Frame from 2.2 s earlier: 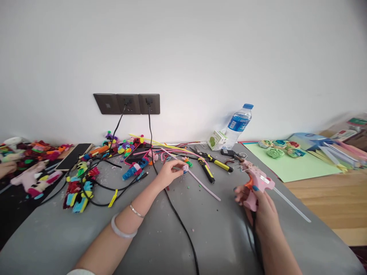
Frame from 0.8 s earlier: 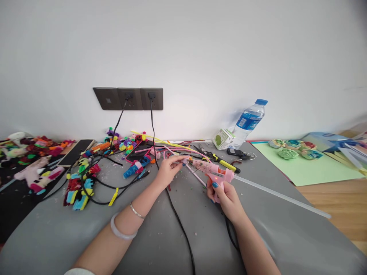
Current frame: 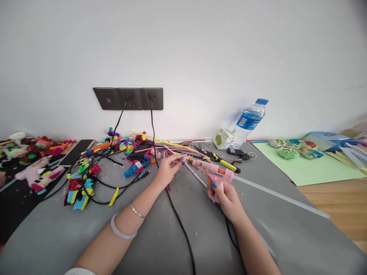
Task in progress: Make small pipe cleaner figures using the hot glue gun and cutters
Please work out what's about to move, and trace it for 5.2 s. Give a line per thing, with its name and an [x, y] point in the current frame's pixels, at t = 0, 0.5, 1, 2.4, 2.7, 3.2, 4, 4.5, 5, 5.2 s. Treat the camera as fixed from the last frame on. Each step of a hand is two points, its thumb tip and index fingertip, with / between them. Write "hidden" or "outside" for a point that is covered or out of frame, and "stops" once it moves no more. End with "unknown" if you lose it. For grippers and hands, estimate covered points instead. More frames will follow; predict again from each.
pink hot glue gun: [215, 172] [215, 172] [215, 172] [223, 174] [241, 173] [256, 178] [283, 187] stops
green, orange and yellow pipe cleaner figure: [192, 162] [192, 162] [192, 162] [192, 162] [192, 162] [192, 162] [192, 162] [188, 157] [196, 142] [193, 144]
left hand: [182, 163]/[187, 157] [182, 162]/[187, 156] [182, 163]/[187, 156] [186, 164]/[187, 159] [184, 163]/[183, 158] [184, 160]/[182, 156] stops
right hand: [211, 182]/[213, 201] [210, 182]/[213, 201] [210, 181]/[214, 202] [216, 180]/[215, 198] [230, 179]/[228, 190] unknown

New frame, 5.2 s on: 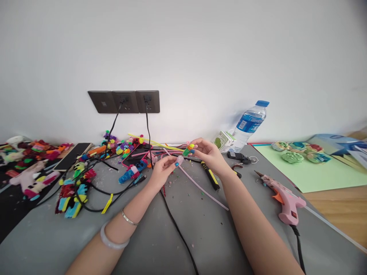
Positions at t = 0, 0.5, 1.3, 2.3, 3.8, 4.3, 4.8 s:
green, orange and yellow pipe cleaner figure: [189, 149] [185, 153] [185, 152] [185, 155] stops
left hand: [180, 163]/[179, 160] [179, 163]/[179, 160] [175, 160]/[172, 155] [174, 160]/[172, 157] [177, 162]/[173, 163] stops
right hand: [191, 150]/[191, 147] [188, 153]/[188, 150] [187, 153]/[187, 150] [188, 155]/[190, 155] [189, 156]/[191, 157] stops

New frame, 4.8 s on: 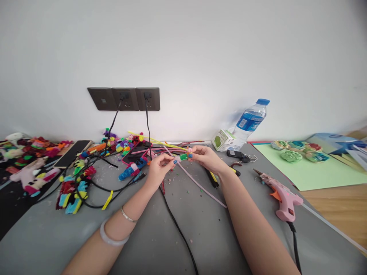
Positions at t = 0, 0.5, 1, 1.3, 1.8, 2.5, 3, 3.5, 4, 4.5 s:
green, orange and yellow pipe cleaner figure: [186, 155] [186, 155] [185, 156] [186, 156] [186, 156] [185, 156] [186, 155] [182, 150] [184, 151] [181, 149]
right hand: [188, 155]/[191, 155] [188, 155]/[191, 155] [188, 155]/[191, 155] [188, 156]/[191, 155] [188, 157]/[191, 156] [188, 156]/[191, 156] [188, 154]/[188, 154] [189, 145]/[188, 150] [183, 154]/[184, 149] [187, 151]/[185, 143]

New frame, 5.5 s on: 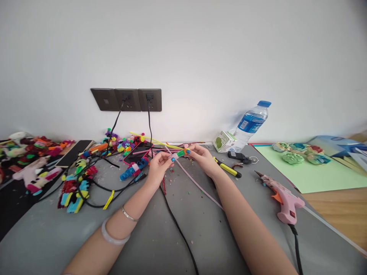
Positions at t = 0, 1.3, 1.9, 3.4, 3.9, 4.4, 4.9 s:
right hand: [187, 150]/[187, 153] [187, 151]/[189, 152] [188, 153]/[189, 154] [201, 144]/[200, 139] [202, 142]/[201, 145] [202, 141]/[199, 146] [187, 150]/[186, 150]

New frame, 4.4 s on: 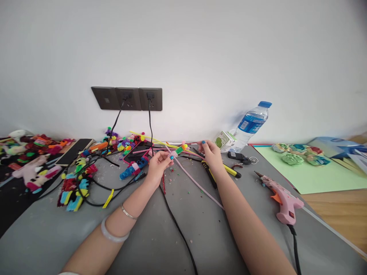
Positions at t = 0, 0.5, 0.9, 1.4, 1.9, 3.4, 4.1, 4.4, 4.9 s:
green, orange and yellow pipe cleaner figure: [182, 148] [184, 151] [185, 153] [186, 156] [186, 157] [184, 152] [185, 154] stops
left hand: [174, 156]/[170, 156] [175, 157]/[171, 157] [176, 158]/[172, 158] [177, 161]/[173, 159] [178, 163]/[174, 161] [176, 158]/[171, 158] [177, 159]/[172, 159] stops
right hand: [202, 141]/[199, 146] [187, 149]/[186, 150] [187, 153]/[188, 154] [188, 155]/[189, 156] [189, 158]/[190, 157] [190, 150]/[186, 151] [190, 151]/[190, 152] stops

